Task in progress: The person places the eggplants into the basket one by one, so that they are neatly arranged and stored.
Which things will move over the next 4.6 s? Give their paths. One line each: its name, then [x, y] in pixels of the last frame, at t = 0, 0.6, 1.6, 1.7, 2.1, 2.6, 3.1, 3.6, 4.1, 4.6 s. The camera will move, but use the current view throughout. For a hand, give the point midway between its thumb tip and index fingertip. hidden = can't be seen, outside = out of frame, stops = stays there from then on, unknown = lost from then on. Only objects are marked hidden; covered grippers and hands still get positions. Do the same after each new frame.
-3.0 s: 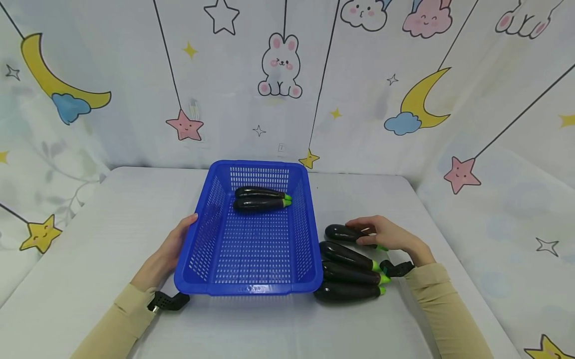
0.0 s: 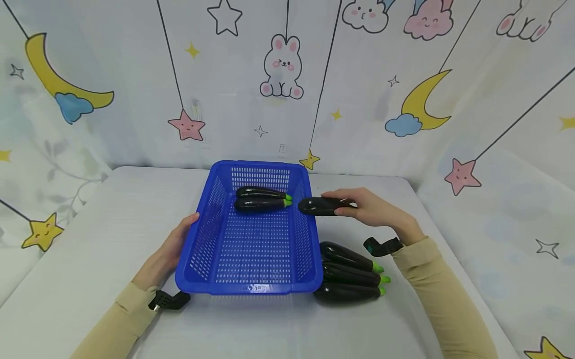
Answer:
dark purple eggplant with green stem: [325, 206] [302, 194] [253, 195] [251, 195] [247, 199] [250, 205] [253, 213] [254, 217] [256, 221] [256, 221]
right hand: [330, 205] [306, 193] [256, 192] [253, 192] [249, 195] [252, 204] [255, 212] [256, 217] stops

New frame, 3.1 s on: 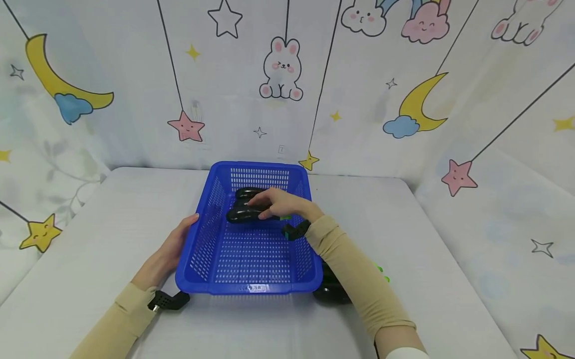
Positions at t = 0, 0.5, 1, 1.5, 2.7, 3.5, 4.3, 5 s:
right hand: [254, 213] [256, 217] [257, 220] [258, 219] [261, 213] [257, 211] [279, 194] [319, 216]

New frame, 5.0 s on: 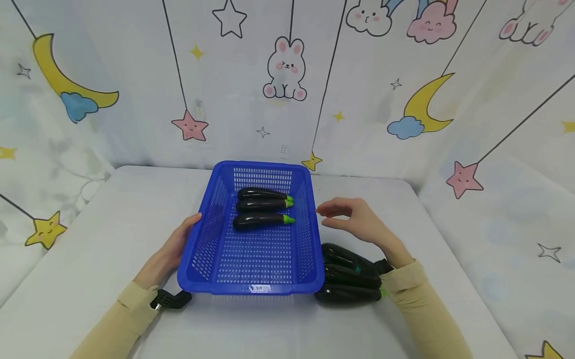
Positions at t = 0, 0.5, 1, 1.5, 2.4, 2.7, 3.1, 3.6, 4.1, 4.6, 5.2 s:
dark purple eggplant with green stem: [346, 256] [346, 256] [346, 256] [346, 256] [348, 258] [348, 258] [348, 256] [347, 252] [348, 240] [348, 231] [350, 224]
right hand: [322, 217] [343, 233] [345, 239] [352, 247] [357, 262] [357, 261] [357, 260] [356, 253] [357, 241] [363, 232] [368, 225]

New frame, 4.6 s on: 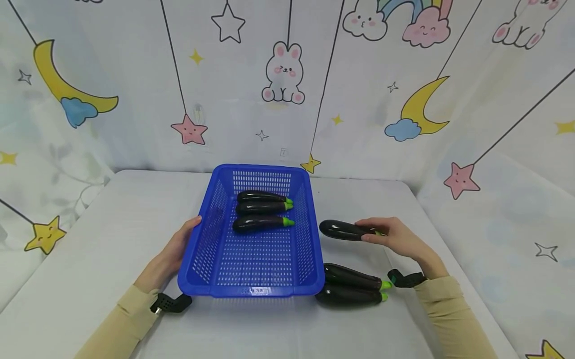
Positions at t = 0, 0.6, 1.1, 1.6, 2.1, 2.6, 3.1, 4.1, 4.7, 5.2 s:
dark purple eggplant with green stem: [348, 231] [350, 224] [345, 226] [333, 226] [308, 223] [281, 219] [264, 205] [251, 218] [254, 232] [258, 235]
right hand: [362, 233] [367, 226] [362, 228] [350, 227] [322, 222] [297, 216] [278, 202] [261, 215] [263, 230] [267, 234]

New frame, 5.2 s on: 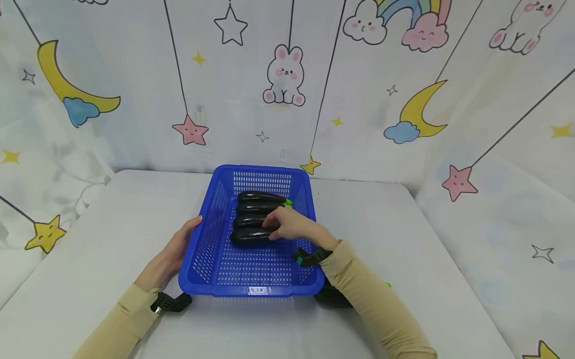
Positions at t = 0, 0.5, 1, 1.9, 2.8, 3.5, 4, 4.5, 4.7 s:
right hand: [267, 234] [269, 234] [271, 231] [268, 219] [300, 222] [306, 227] [312, 228] [332, 236] [339, 241]

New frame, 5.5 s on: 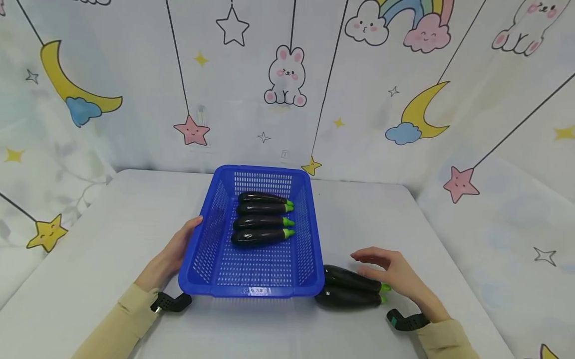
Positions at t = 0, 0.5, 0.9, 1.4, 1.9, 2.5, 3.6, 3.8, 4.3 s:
right hand: [361, 264] [355, 269] [355, 274] [354, 279] [354, 277] stops

